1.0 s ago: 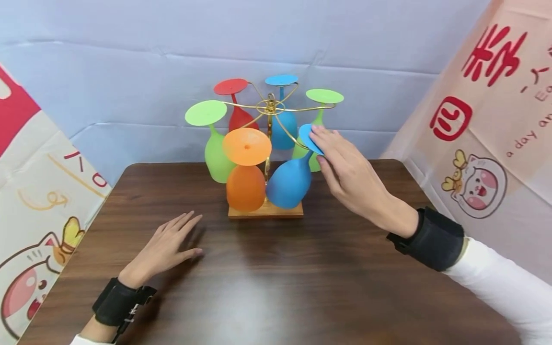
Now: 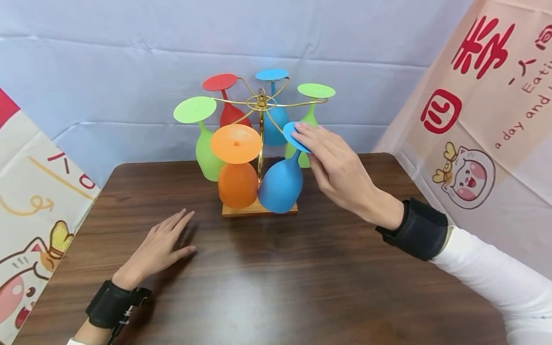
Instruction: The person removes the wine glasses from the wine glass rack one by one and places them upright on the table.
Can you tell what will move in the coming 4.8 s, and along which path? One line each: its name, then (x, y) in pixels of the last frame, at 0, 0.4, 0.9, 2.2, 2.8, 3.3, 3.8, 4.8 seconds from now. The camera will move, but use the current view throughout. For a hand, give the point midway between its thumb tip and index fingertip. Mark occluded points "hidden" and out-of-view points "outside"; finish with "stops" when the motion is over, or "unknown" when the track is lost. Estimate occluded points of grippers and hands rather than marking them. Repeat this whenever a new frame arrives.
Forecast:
blue plastic wine glass: (285, 175) (284, 174) (282, 174) (281, 163) (284, 165) (285, 166) (287, 167) (296, 177)
right hand: (306, 144) (301, 146) (297, 145) (289, 134) (293, 132) (299, 134) (316, 128) (321, 143)

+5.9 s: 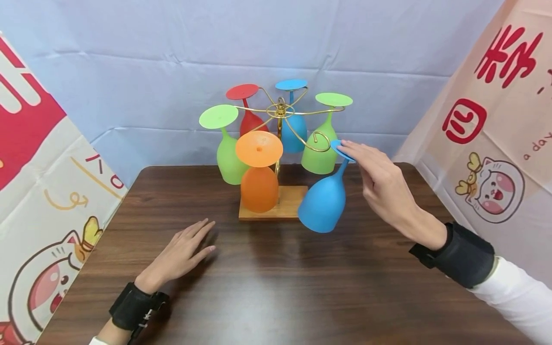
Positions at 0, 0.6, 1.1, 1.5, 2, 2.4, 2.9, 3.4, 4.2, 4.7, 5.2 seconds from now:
blue plastic wine glass: (328, 194) (328, 201) (325, 205) (322, 214) (318, 216) (312, 223) (306, 235) (297, 242) (290, 249) (284, 255) (274, 253)
right hand: (356, 154) (355, 159) (352, 164) (350, 174) (349, 178) (344, 187) (337, 200) (330, 209) (324, 219) (318, 226) (308, 228)

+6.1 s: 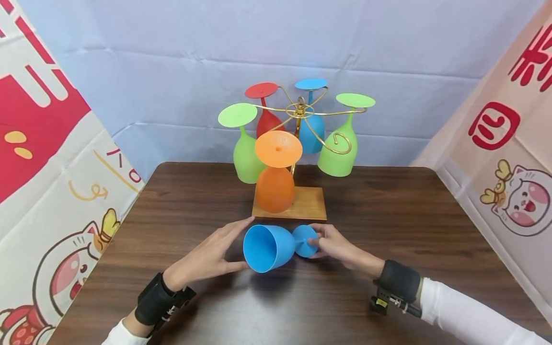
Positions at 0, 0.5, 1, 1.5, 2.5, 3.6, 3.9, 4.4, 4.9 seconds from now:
blue plastic wine glass: (276, 246) (267, 252) (266, 258) (261, 253) (241, 236) (212, 218) (208, 215) (194, 209) (185, 200)
left hand: (258, 243) (263, 252) (267, 254) (264, 246) (245, 230) (215, 211) (211, 206) (197, 199) (188, 191)
right hand: (310, 236) (301, 242) (292, 249) (286, 252) (279, 251) (297, 259) (300, 258) (303, 256) (315, 233)

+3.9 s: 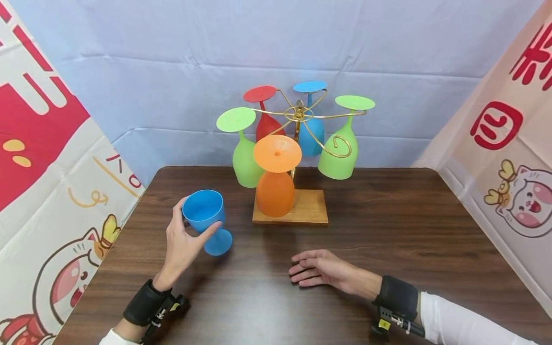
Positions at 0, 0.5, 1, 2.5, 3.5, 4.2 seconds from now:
blue plastic wine glass: (208, 219) (194, 214) (184, 205) (167, 193) stops
left hand: (210, 211) (197, 204) (187, 196) (169, 184) (167, 179) (174, 175)
right hand: (302, 262) (305, 260) (316, 237) (315, 128) (264, 161) (282, 159)

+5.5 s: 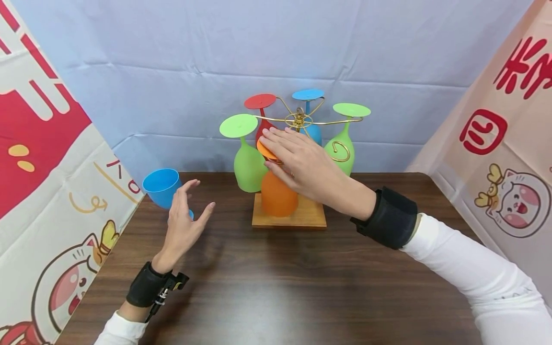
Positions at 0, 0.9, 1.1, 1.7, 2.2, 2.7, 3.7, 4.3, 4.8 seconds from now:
orange plastic wine glass: (279, 185) (283, 185) (284, 186) (288, 187) (295, 188) (304, 191) (320, 203) (322, 211) (317, 223)
right hand: (270, 153) (282, 153) (286, 152) (296, 151) (299, 156) (305, 161) (326, 174) (338, 183) (343, 188)

